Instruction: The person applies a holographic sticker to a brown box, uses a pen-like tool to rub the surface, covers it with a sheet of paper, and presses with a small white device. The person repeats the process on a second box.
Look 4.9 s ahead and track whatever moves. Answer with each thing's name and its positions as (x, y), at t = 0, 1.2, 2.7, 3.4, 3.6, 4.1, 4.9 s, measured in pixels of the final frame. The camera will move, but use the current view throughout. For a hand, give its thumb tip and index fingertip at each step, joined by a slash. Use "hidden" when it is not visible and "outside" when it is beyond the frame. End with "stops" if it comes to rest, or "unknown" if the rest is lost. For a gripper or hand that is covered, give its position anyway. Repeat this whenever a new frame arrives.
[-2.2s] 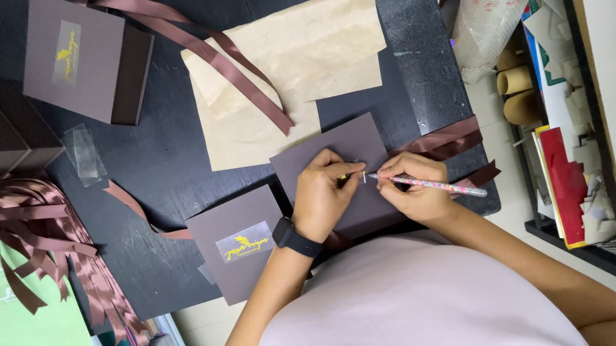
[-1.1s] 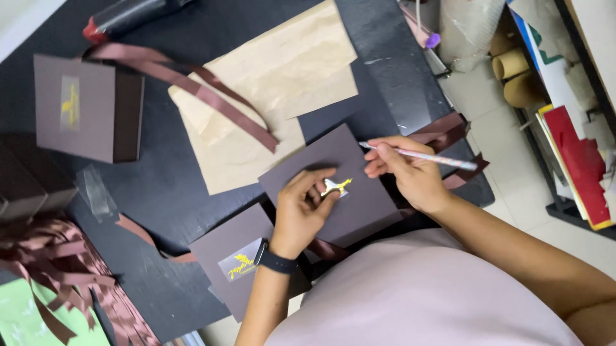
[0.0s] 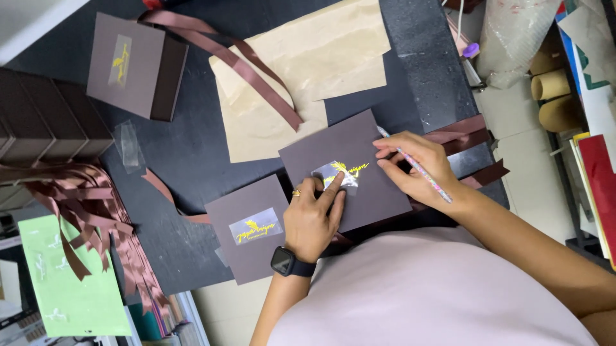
floral pen-like craft tool: (416, 165) (392, 157) (391, 157) (386, 167) (385, 174) (385, 172) (394, 181)
left hand: (341, 191)/(341, 175) (338, 180)/(334, 172) (348, 185)/(335, 174) (340, 188)/(319, 149) (341, 189)/(325, 155) (326, 190)/(321, 180) (326, 193)/(326, 191)
right hand: (380, 161)/(375, 146) (364, 156)/(356, 141) (364, 156)/(355, 141) (357, 163)/(349, 158) (354, 166)/(346, 166) (351, 168)/(346, 167) (359, 178)/(356, 181)

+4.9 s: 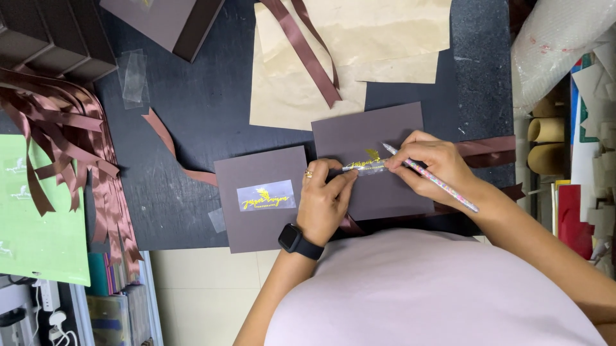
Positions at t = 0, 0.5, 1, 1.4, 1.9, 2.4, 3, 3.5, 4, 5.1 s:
floral pen-like craft tool: (430, 178) (431, 179) (432, 185) (431, 188) (422, 184) (420, 196) (422, 195) (415, 174) (427, 168) (415, 152)
clear sticker transfer film: (365, 168) (364, 170) (367, 172) (370, 174) (372, 177) (372, 178) (369, 177) (372, 161) stops
left hand: (352, 176)/(353, 173) (353, 180)/(355, 179) (354, 182)/(356, 181) (355, 180)/(359, 170) (359, 183)/(362, 172) (361, 185)/(364, 175) (360, 184)/(364, 175) (358, 170)/(360, 156) (365, 168)/(360, 147) (361, 172)/(357, 173)
right hand: (392, 168)/(391, 169) (392, 169)/(392, 171) (393, 172)/(393, 177) (393, 175)/(392, 179) (386, 175)/(387, 170) (395, 173)/(391, 184) (392, 174)/(390, 183) (386, 161)/(385, 154) (398, 159)/(397, 148) (395, 151)/(395, 138)

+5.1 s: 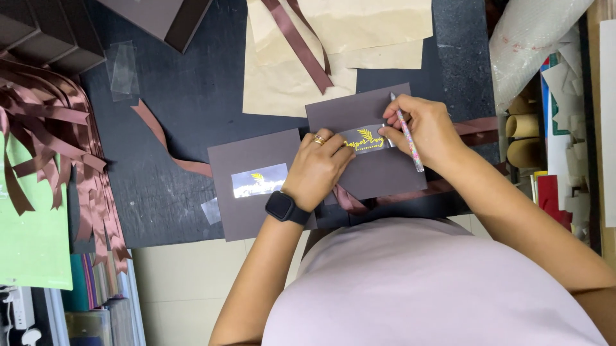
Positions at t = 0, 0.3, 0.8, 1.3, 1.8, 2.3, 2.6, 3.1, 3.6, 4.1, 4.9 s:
floral pen-like craft tool: (406, 133) (407, 128) (423, 161) (418, 155) (414, 151) (415, 152) (415, 150) (424, 188) (403, 184) stops
right hand: (387, 133)/(387, 119) (390, 125)/(388, 116) (395, 151)/(389, 144) (387, 139)/(392, 136) (388, 132)/(392, 131) (390, 134)/(392, 133) (391, 134)/(392, 132) (388, 160)/(383, 157) (370, 163)/(375, 171) stops

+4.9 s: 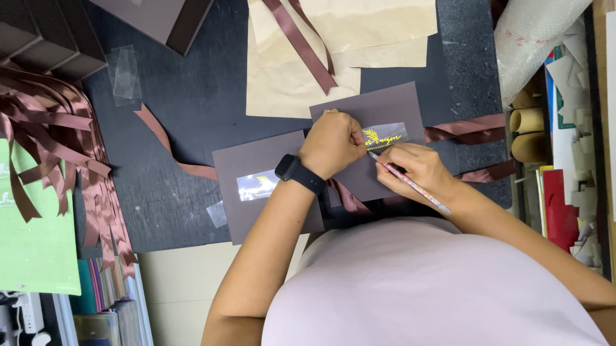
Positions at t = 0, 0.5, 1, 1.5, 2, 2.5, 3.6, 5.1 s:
floral pen-like craft tool: (410, 184) (410, 182) (409, 182) (408, 183) (409, 183) (410, 182) (423, 173) (404, 185)
right hand: (377, 160)/(383, 170) (379, 160)/(385, 170) (379, 160)/(385, 170) (379, 158)/(385, 170) (378, 160)/(384, 170) (378, 159)/(383, 169) (383, 159)/(385, 157) (373, 159)/(379, 168)

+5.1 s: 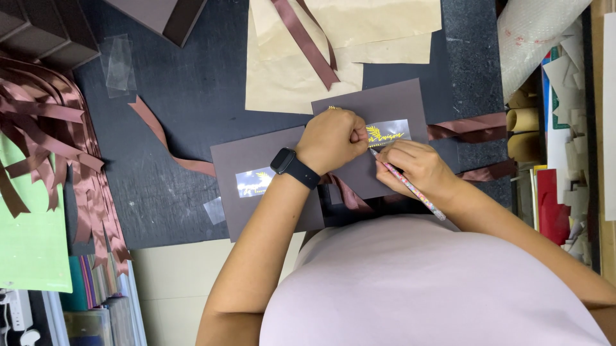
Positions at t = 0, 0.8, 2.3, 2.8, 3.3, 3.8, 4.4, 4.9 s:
floral pen-like craft tool: (407, 184) (402, 187) (405, 193) (412, 185) (451, 161) (447, 177) (445, 180) (444, 181)
brown gift box with gold logo: (375, 138) (375, 138) (375, 138) (375, 138) (383, 141) (398, 141) stops
clear sticker transfer film: (387, 133) (384, 125) (119, 77) (136, 79) stops
left hand: (361, 144)/(359, 145) (361, 135)/(359, 133) (124, 100)/(128, 100) (280, 132)/(260, 109) (338, 207)/(342, 153) (374, 223)/(377, 177) (375, 218)/(377, 180) (377, 217)/(377, 179)
right hand: (376, 157)/(382, 166) (377, 159)/(379, 163) (378, 164)/(380, 168) (380, 160)/(383, 160) (419, 148)/(433, 122) (406, 155)/(410, 150) (405, 155)/(411, 161) (406, 154)/(410, 161)

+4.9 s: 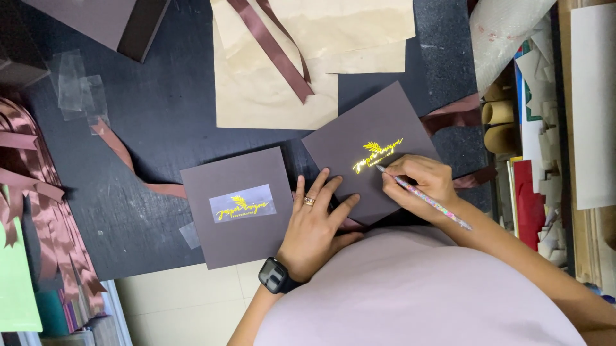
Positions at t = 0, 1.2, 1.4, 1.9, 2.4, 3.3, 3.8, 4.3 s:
floral pen-like craft tool: (424, 198) (424, 196) (424, 197) (424, 197) (423, 198) (434, 46) (417, 51) (398, 11)
mauve satin ribbon: (272, 45) (272, 45) (272, 45) (272, 45) (272, 45) (272, 45) (244, 12) (208, 25)
left hand: (359, 236)/(357, 197) (358, 235)/(357, 197) (358, 235)/(358, 196) (358, 235)/(357, 196) (358, 234)/(357, 196) (343, 124)/(343, 106) (330, 69)/(322, 31) (301, 63)/(269, 2)
right hand: (385, 170)/(389, 177) (385, 171)/(391, 177) (384, 171)/(390, 176) (383, 171)/(389, 177) (382, 172)/(388, 178) (428, 47)/(416, 27) (402, 51)/(401, 24) outside

